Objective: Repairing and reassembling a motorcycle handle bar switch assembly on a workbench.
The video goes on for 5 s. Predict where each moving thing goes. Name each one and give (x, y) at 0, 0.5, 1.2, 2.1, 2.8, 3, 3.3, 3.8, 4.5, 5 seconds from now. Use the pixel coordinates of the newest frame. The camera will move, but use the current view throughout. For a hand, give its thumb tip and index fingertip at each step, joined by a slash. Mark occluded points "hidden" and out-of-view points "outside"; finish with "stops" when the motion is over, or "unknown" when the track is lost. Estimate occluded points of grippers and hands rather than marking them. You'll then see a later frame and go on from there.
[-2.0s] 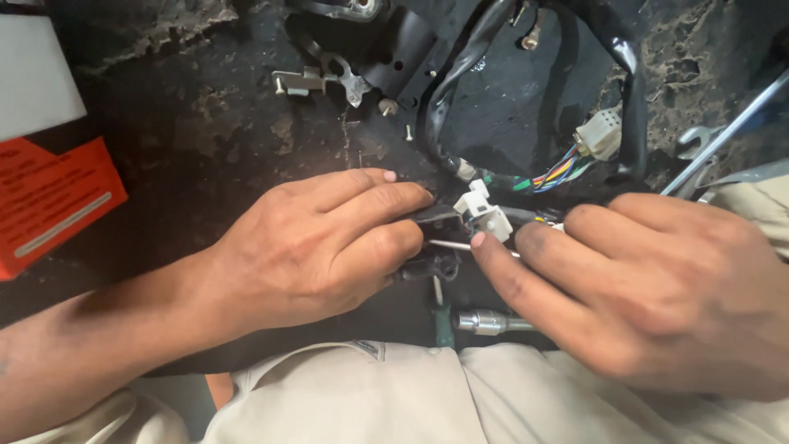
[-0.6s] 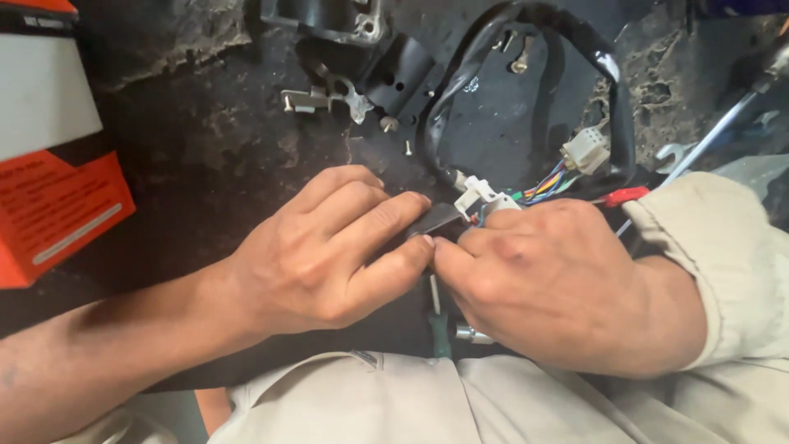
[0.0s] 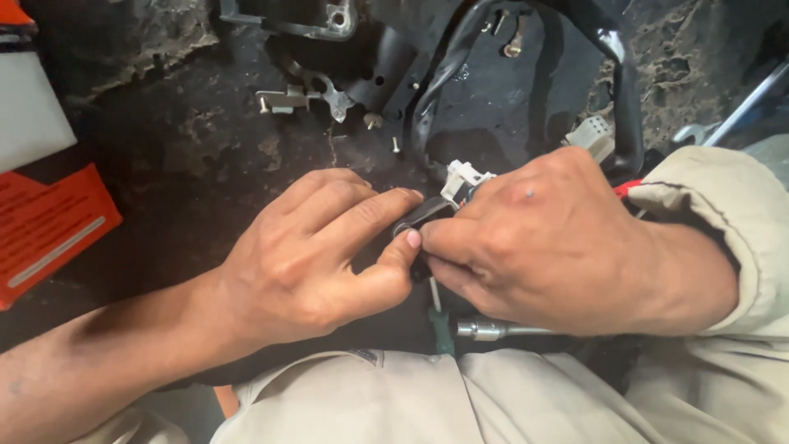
black handlebar switch assembly with wiring harness: (425, 224) (424, 226) (431, 230) (431, 234) (438, 236) (438, 238) (433, 241) (437, 242) (448, 235) (443, 235)
left hand: (403, 250)/(390, 246) (409, 237)/(386, 251) (418, 239)/(397, 247) (427, 258)/(405, 249) (412, 269)/(419, 247) (403, 275)/(419, 244) (421, 266)/(410, 253) (426, 268)/(410, 250) (416, 250)/(412, 251) (403, 275)/(399, 250)
right hand: (434, 258)/(453, 253) (448, 264)/(473, 253) (479, 280)/(475, 262) (468, 274)/(480, 256) (487, 281)/(471, 263) (475, 278)/(474, 269) (463, 279)/(487, 268) (469, 286)/(477, 270) (522, 274)/(500, 240) (500, 264)/(482, 233)

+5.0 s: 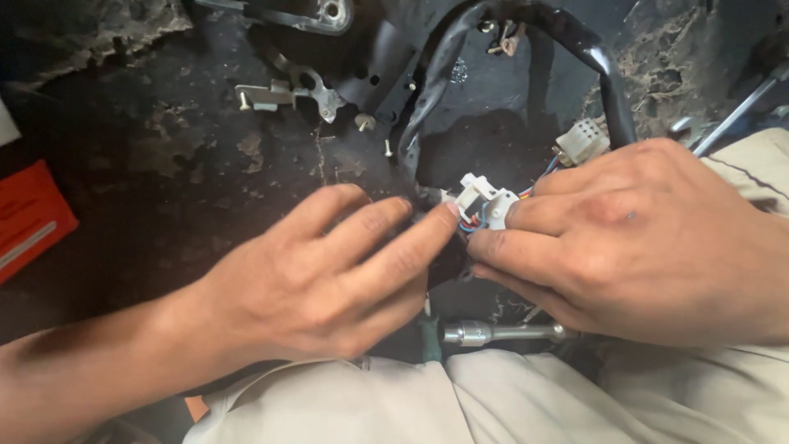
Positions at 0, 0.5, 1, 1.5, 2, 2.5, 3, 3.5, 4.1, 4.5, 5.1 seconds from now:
black handlebar switch assembly with wiring harness: (449, 249) (444, 249) (436, 248) (431, 250) (443, 244) (444, 277) (454, 277) (458, 273) (439, 260) (435, 243) (433, 245)
left hand: (407, 290)/(403, 265) (377, 281)/(399, 244) (390, 283)/(399, 251) (386, 283)/(398, 251) (386, 293)/(405, 257) (375, 330)/(392, 285) (398, 325)/(425, 279) (402, 335)/(420, 287) (385, 297)/(402, 262) (394, 278)/(401, 248) (379, 281)/(392, 255)
right hand: (506, 280)/(488, 248) (497, 316)/(458, 253) (490, 304)/(447, 251) (562, 336)/(454, 268) (507, 304)/(475, 257) (576, 103)/(582, 81) (631, 65)/(657, 26) (646, 143)/(673, 117) (548, 54)/(566, 26) (526, 57)/(548, 34) outside

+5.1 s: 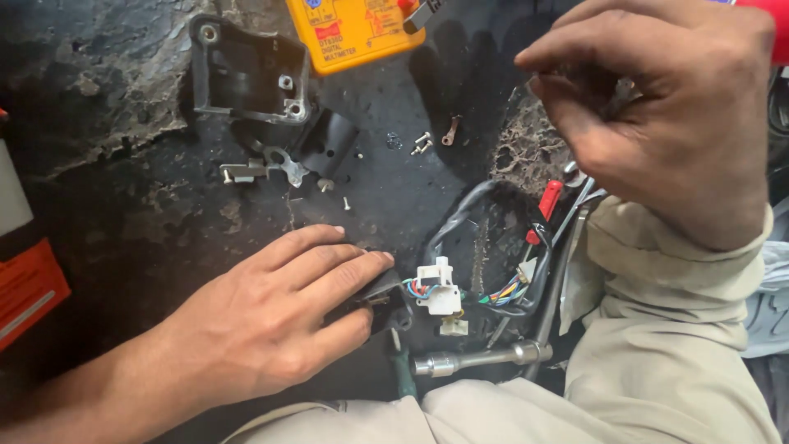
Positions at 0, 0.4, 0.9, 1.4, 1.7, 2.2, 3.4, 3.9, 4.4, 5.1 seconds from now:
black handlebar switch assembly with wiring harness: (382, 300) (381, 301) (382, 302) (382, 301) (387, 294) (375, 295) (362, 292) (370, 288) stops
small brass-tinted screw: (422, 138) (422, 138) (422, 138) (416, 145) (460, 195) hidden (468, 265) (426, 268) hidden hidden
left hand: (339, 337)/(348, 312) (339, 338)/(348, 313) (341, 343)/(348, 314) (339, 343)/(346, 317) (338, 338)/(350, 308) (335, 333)/(338, 312) (322, 337)/(335, 302) (326, 332)/(342, 298) (320, 347)/(322, 316) (319, 335)/(311, 317)
right hand: (545, 71)/(538, 64) (456, 143)/(452, 117) (450, 134)/(436, 117) (456, 142)/(429, 129) (474, 196)/(477, 178) (408, 322)/(396, 307) (475, 267)/(464, 245) (435, 265)/(417, 248) (390, 318)/(369, 296) (386, 308)/(370, 293)

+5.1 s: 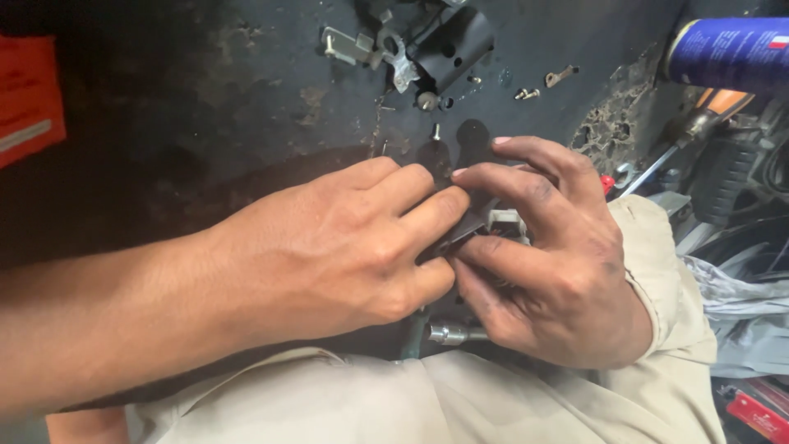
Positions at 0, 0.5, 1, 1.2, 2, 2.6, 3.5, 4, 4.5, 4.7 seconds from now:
black handlebar switch assembly with wiring harness: (456, 237) (460, 246) (475, 268) (471, 273) (464, 251) (467, 251) (467, 251) (465, 257) (463, 247) (461, 246)
green-handled screwdriver: (417, 328) (417, 328) (417, 328) (423, 337) (533, 311) (532, 317) (571, 314) (510, 312) (434, 275) (435, 277)
left hand: (390, 278)/(387, 257) (405, 288)/(409, 265) (405, 296)/(443, 290) (411, 310)/(438, 295) (405, 290)/(428, 276) (406, 283)/(432, 276) (407, 284)/(433, 284) (411, 297)/(434, 280) (403, 290)/(434, 274) (403, 290)/(440, 273)
right hand: (465, 266)/(462, 247) (465, 273)/(469, 259) (385, 406)/(419, 367) (422, 403)/(432, 374) (562, 378)/(575, 370) (559, 381)/(569, 372) (588, 385)/(618, 364) (517, 347)/(551, 329) (481, 293)/(485, 289) (479, 295)/(486, 292)

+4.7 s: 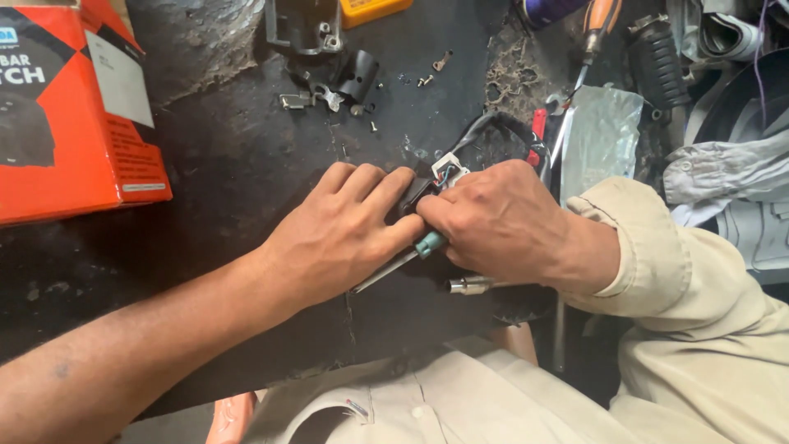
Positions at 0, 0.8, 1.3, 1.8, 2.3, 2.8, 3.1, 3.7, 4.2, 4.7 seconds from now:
black handlebar switch assembly with wiring harness: (415, 195) (414, 208) (418, 202) (420, 200) (418, 199) (421, 211) (425, 206) (425, 210) (423, 214) (424, 200)
green-handled screwdriver: (430, 243) (454, 122) (394, 134) (479, 189) (482, 220) (576, 164) (566, 185) (517, 230) (566, 172) (563, 176)
small brass-tinted screw: hidden (434, 114) hidden hidden hidden (536, 168) (529, 185) (487, 215) (529, 177) (528, 181)
left hand: (387, 240)/(407, 217) (391, 245)/(395, 227) (391, 240)/(394, 224) (385, 247)/(387, 237) (386, 238)/(402, 212) (374, 243)/(399, 222) (387, 234)/(408, 199) (376, 241)/(401, 221) (387, 246)/(410, 227) (414, 220)/(409, 230)
right hand: (453, 230)/(452, 222) (447, 122)/(447, 109) (405, 133)/(387, 113) (467, 181)/(453, 166) (486, 224)/(469, 201) (544, 167)/(551, 161) (536, 179)/(540, 170) (510, 217)/(504, 195) (537, 176)/(546, 167) (537, 179)/(547, 172)

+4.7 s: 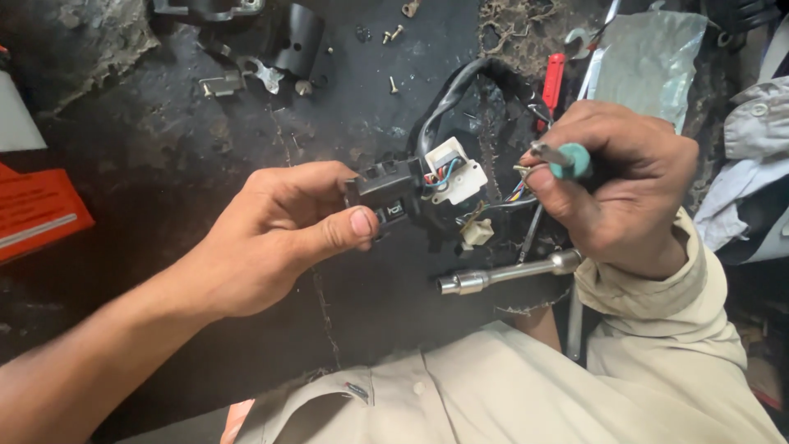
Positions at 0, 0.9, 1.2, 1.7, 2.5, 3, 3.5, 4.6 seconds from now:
black handlebar switch assembly with wiring harness: (387, 197) (403, 218) (402, 218) (402, 217) (401, 210) (396, 206) (385, 209) (386, 199)
green-handled screwdriver: (568, 160) (500, 135) (418, 105) (419, 91) (485, 207) (436, 239) (423, 220) (416, 207)
small brass-tinted screw: (521, 169) (474, 141) (396, 92) (395, 85) (409, 127) stops
left hand: (372, 223)/(372, 232) (350, 251)/(379, 220) (354, 261)/(380, 227) (354, 265)/(378, 229) (353, 262)/(376, 228) (350, 256)/(377, 232) (355, 258)/(371, 240) (344, 250)/(364, 234)
right hand: (530, 168)/(545, 157) (486, 149)/(491, 136) (440, 119)/(421, 94) (440, 91)/(417, 67) (490, 199)/(460, 177) (453, 238)/(424, 211) (444, 237)/(404, 217) (411, 229)/(412, 212)

